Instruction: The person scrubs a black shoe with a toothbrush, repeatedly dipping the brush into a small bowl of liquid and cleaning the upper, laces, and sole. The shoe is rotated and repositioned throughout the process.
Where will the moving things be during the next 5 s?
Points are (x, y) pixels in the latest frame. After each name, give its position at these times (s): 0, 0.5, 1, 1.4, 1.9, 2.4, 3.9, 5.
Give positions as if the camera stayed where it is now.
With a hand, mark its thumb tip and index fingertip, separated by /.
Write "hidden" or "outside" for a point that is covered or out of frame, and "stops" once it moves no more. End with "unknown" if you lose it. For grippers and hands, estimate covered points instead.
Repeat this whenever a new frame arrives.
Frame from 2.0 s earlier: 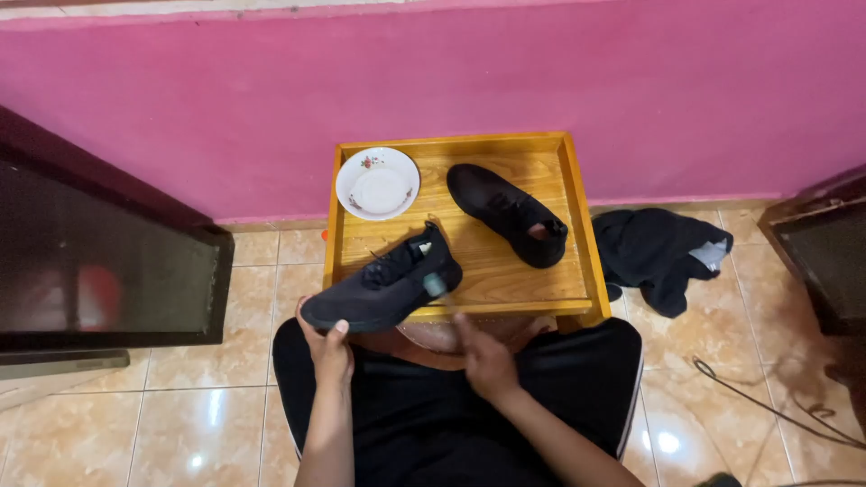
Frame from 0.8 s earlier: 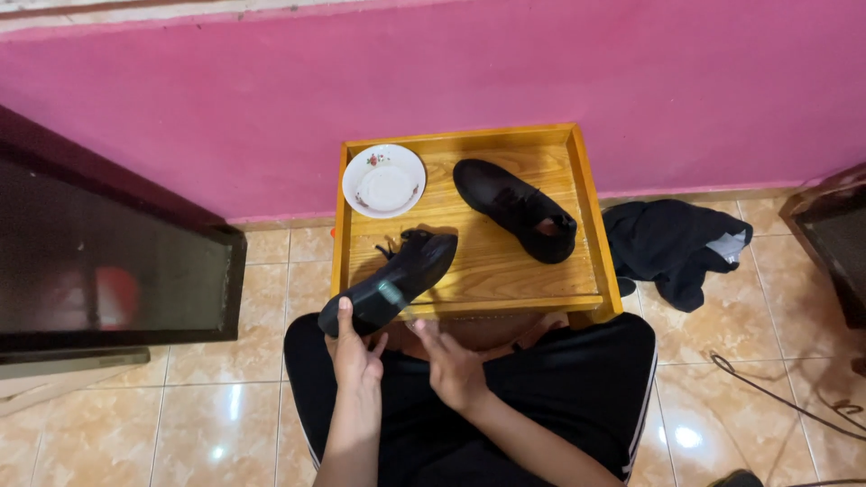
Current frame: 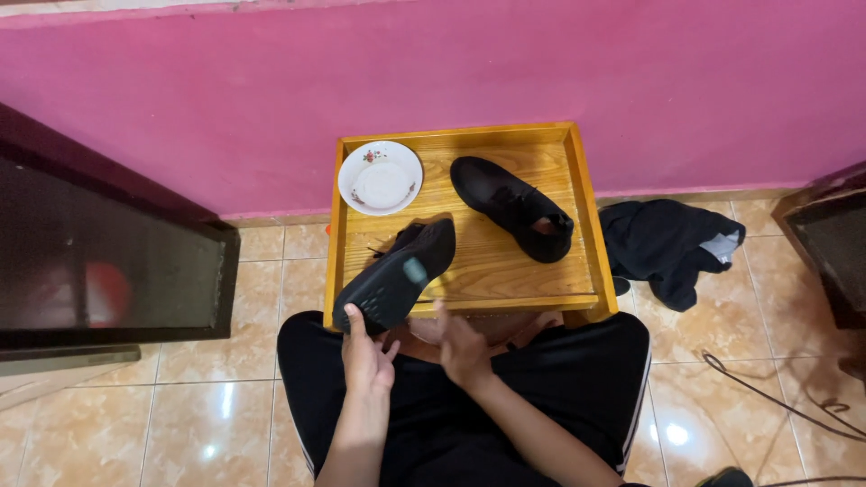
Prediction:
black lace-up shoe: (395, 277) (399, 276) (407, 270) (405, 269) (419, 278) (416, 285) (419, 291) (425, 285)
toothbrush with teal head: (432, 294) (444, 281) (423, 305) (450, 287) (471, 281) (430, 338) (466, 314) (441, 327)
left hand: (347, 296)/(352, 312) (352, 293)/(354, 312) (374, 305)/(359, 292) (349, 291)/(347, 295) (388, 315)/(356, 302) (383, 326)/(358, 298) (388, 335)/(361, 309) (391, 336)/(371, 303)
right hand: (445, 336)/(434, 303) (457, 323)/(448, 292) (458, 341)/(438, 316) (467, 324)/(455, 296) (495, 324)/(479, 296) (463, 374)/(444, 346) (497, 353)/(476, 319) (474, 366)/(454, 335)

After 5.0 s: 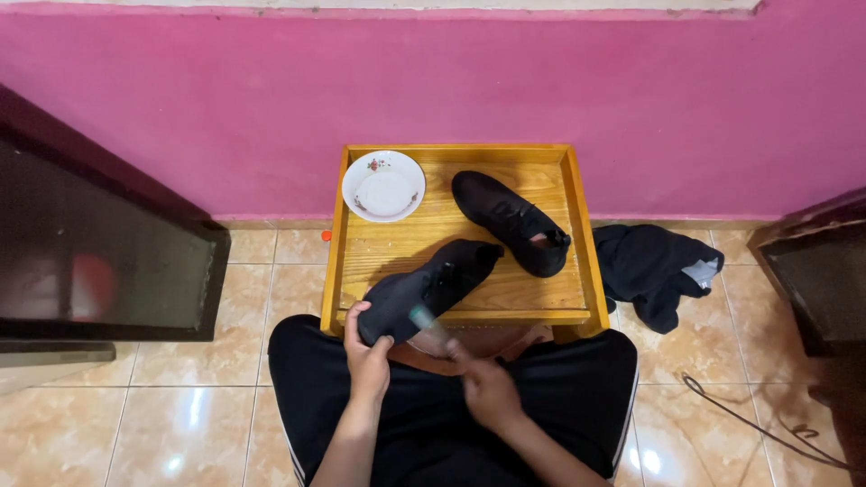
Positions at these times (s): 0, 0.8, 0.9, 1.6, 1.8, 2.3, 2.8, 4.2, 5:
toothbrush with teal head: (438, 334) (490, 297) (457, 323) (477, 301) (512, 295) (436, 312) (435, 313) (436, 312) (421, 320)
left hand: (390, 340)/(372, 306) (386, 341)/(391, 328) (385, 339)/(391, 331) (381, 347)/(383, 345) stops
right hand: (469, 374)/(451, 342) (515, 345)/(500, 309) (493, 366)/(478, 329) (503, 349)/(489, 312) (530, 339)/(520, 303) (464, 358)/(449, 324) (464, 356)/(449, 325) (467, 356)/(451, 321) (460, 360)/(441, 324)

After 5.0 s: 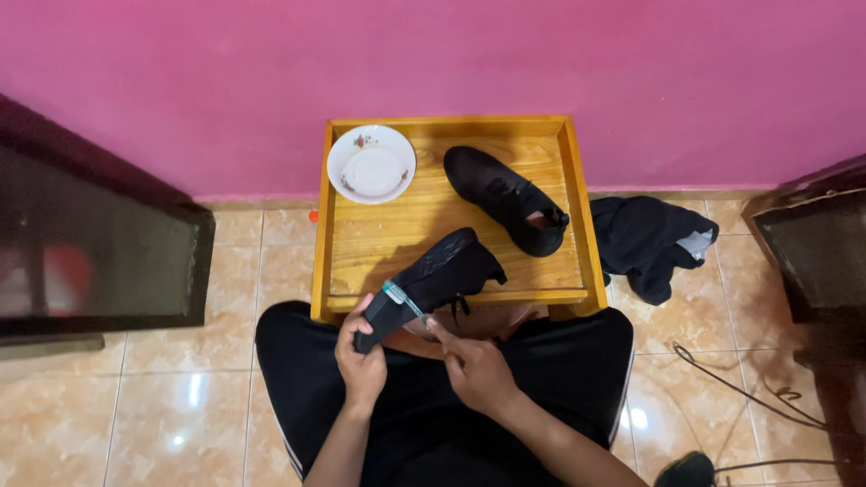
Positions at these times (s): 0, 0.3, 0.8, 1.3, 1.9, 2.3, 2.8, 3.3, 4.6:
toothbrush with teal head: (414, 310) (430, 292) (478, 264) (430, 310) (465, 279) (477, 266) (455, 289) (480, 267) (426, 310)
left hand: (373, 343)/(372, 334) (372, 345)/(375, 337) (378, 345)/(384, 339) (377, 346)/(384, 343) (380, 347)/(388, 344) (381, 348)/(386, 345) (386, 354)/(390, 355) (384, 355)/(389, 352) (382, 347)/(385, 340)
right hand: (456, 349)/(436, 314) (462, 338)/(443, 302) (503, 304)/(489, 272) (468, 347)/(452, 318) (490, 326)/(473, 289) (500, 312)/(486, 277) (488, 327)/(469, 296) (505, 306)/(491, 275) (469, 341)/(443, 315)

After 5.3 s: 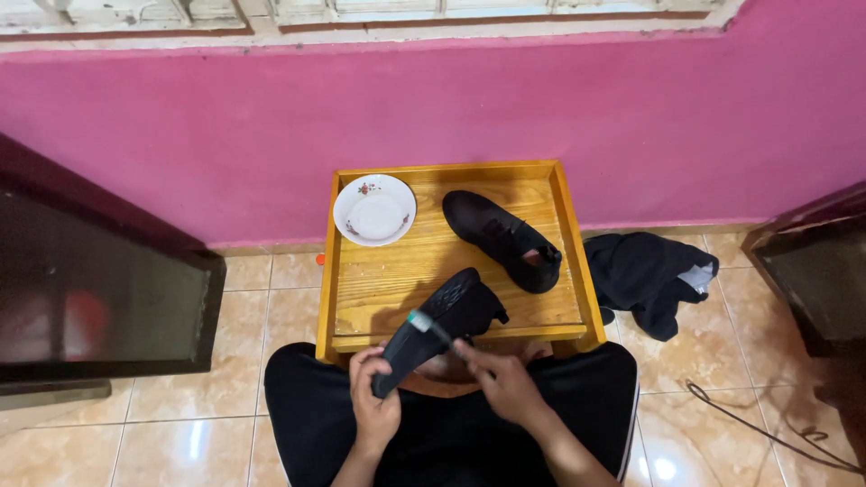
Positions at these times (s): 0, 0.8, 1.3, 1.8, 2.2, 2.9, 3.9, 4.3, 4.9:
black lace-up shoe: (436, 325) (426, 338) (438, 302) (417, 322) (427, 319) (415, 324) (422, 334) (419, 335) (411, 341)
toothbrush with teal head: (441, 335) (466, 311) (451, 316) (464, 314) (441, 331) (411, 349) (416, 354) (429, 349) (426, 349)
left hand: (386, 384)/(389, 371) (384, 346)/(381, 330) (381, 329)/(373, 313) (393, 329)/(379, 307) (419, 323)/(403, 302) (392, 345)/(375, 333) (401, 354)/(385, 342) (393, 362)/(377, 347) (387, 375)/(370, 356)
right hand: (473, 367)/(457, 342) (494, 347)/(478, 321) (470, 367)/(465, 333) (481, 355)/(476, 324) (457, 380)/(453, 347) (438, 396)/(424, 365) (439, 403)/(427, 372) (451, 394)/(438, 358) (447, 396)/(439, 359)

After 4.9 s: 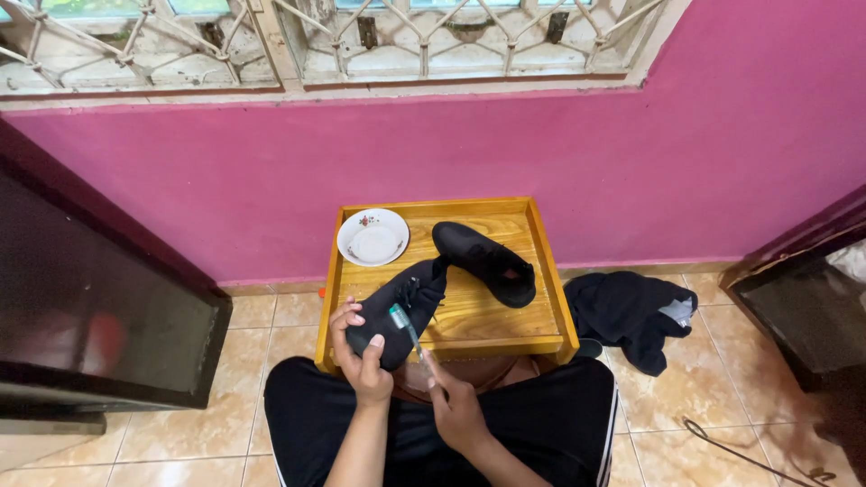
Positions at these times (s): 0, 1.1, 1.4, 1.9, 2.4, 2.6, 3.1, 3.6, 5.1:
left hand: (377, 338)/(363, 323) (371, 344)/(358, 330) (370, 343)/(358, 330) (373, 343)/(359, 327) (365, 343)/(353, 328) (366, 346)/(354, 329) (366, 344)/(354, 332) (368, 344)/(356, 330) (352, 356)/(339, 335)

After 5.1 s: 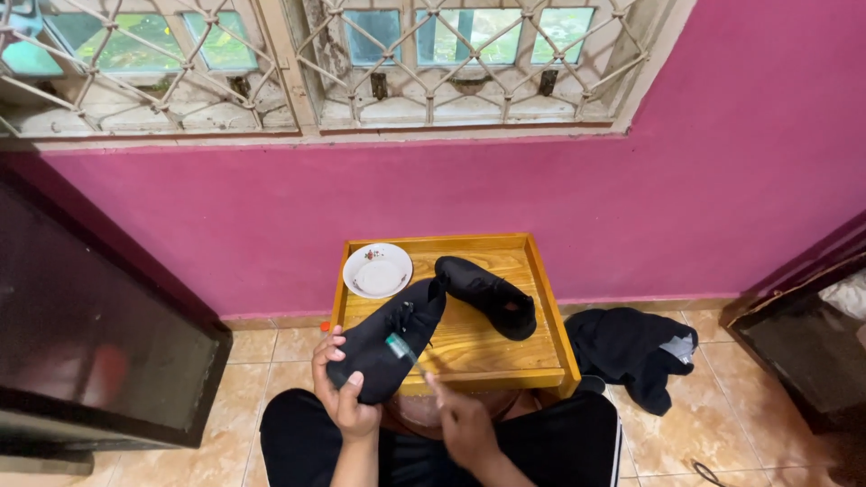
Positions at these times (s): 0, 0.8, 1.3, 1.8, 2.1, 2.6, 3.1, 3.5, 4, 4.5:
black lace-up shoe: (388, 340) (390, 332) (393, 335) (393, 339) (396, 337) (400, 337) (392, 338) (420, 351) (413, 355) (436, 351)
toothbrush with teal head: (415, 364) (400, 361) (398, 363) (398, 362) (387, 379) (394, 381) (493, 310) (467, 307) (469, 313) (468, 324)
left hand: (357, 378)/(345, 358) (333, 377)/(314, 346) (339, 377)/(325, 348) (342, 380)/(328, 350) (344, 378)/(330, 350) (345, 382)/(332, 351) (337, 376)/(325, 348) (394, 362)/(385, 339) (364, 326)/(368, 307) (448, 361)/(446, 344)
right hand: (442, 403)/(428, 381) (431, 401)/(447, 425) (429, 404)/(414, 391) (425, 403)/(409, 384) (419, 424)/(404, 397) (426, 427)/(410, 404) (500, 349)/(507, 320) (460, 333)/(460, 325) (458, 337)/(474, 350) (464, 348)/(482, 359)

